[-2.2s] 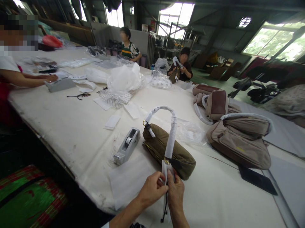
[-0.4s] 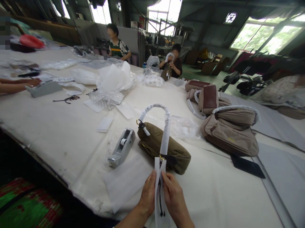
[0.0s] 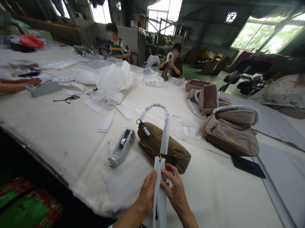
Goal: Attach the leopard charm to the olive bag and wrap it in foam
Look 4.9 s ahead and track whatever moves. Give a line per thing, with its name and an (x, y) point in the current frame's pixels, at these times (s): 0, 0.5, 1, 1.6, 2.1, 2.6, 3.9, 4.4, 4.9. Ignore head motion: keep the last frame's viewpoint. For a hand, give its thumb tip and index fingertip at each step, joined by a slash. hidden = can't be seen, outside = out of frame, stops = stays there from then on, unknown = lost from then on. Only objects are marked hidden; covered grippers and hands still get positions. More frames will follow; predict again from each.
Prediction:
white foam wrapping sheet: (160, 189) (157, 191) (155, 192) (153, 190) (153, 188) (153, 187) hidden hidden (161, 170)
left hand: (156, 171)/(163, 171) (162, 174)/(164, 171) (162, 174)/(162, 171) (161, 172)/(162, 170) stops
right hand: (162, 179)/(160, 171) (161, 181)/(158, 172) (163, 176)/(163, 176) (162, 169)/(162, 172) (162, 169)/(164, 167) (162, 167)/(164, 171) (113, 153)/(119, 155) (104, 165)/(111, 169) (140, 167)/(146, 173)

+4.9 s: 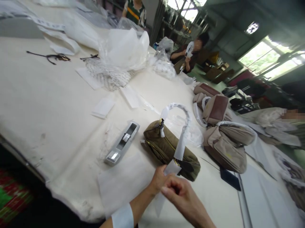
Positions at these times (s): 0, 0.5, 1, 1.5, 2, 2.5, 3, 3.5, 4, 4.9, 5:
white foam wrapping sheet: (167, 180) (162, 194) (162, 192) (164, 195) (169, 198) (169, 201) (164, 203) (166, 203) (168, 203) (168, 199) (169, 200)
left hand: (175, 173)/(173, 171) (176, 180)/(174, 175) (177, 180)/(173, 175) (176, 180)/(172, 175) (179, 184)/(175, 177) (179, 187)/(177, 177) (173, 181)/(172, 178) (179, 185)/(175, 171) (177, 183)/(172, 178) (173, 201)/(173, 194) (173, 200)/(173, 195)
right hand: (160, 187)/(166, 196) (176, 179)/(179, 186) (175, 176)/(177, 181) (173, 174)/(180, 175) (182, 184)/(179, 181) (179, 179)/(174, 184) (191, 180)/(180, 179) (175, 175)/(172, 181) (173, 199)/(168, 196) (165, 199)/(162, 203) (165, 203)/(162, 206)

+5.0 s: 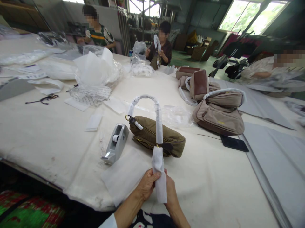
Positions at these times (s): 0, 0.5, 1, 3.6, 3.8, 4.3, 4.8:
white foam wrapping sheet: (160, 174) (160, 175) (157, 174) (155, 165) (155, 166) (155, 167) (156, 161)
left hand: (161, 173)/(164, 170) (162, 173)/(164, 173) (160, 178)/(161, 175) (154, 172)/(155, 176) (155, 173)/(157, 176) stops
right hand: (155, 177)/(155, 181) (164, 181)/(164, 188) (161, 180)/(162, 181) (148, 182)/(153, 187) (159, 182)/(162, 187) (158, 173)/(161, 177) (160, 172)/(163, 174)

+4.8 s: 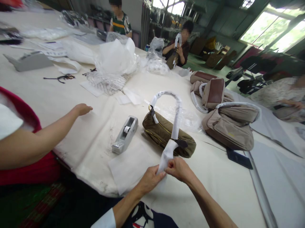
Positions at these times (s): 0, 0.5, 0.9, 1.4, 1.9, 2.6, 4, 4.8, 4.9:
white foam wrapping sheet: (165, 160) (165, 164) (168, 164) (168, 164) (169, 166) (166, 169) (169, 166) stops
left hand: (166, 171)/(167, 175) (162, 165)/(162, 169) (164, 165)/(164, 171) (165, 166)/(165, 170) (166, 167)/(165, 172) (163, 169)/(163, 172) (167, 174)/(163, 170) stops
right hand: (168, 170)/(171, 173) (173, 160)/(172, 170) (174, 171)/(171, 169) (173, 168)/(172, 174) (170, 172)/(171, 177) (172, 169)/(170, 172) (201, 193)/(203, 198) (225, 210)/(219, 206) (226, 211)/(220, 204)

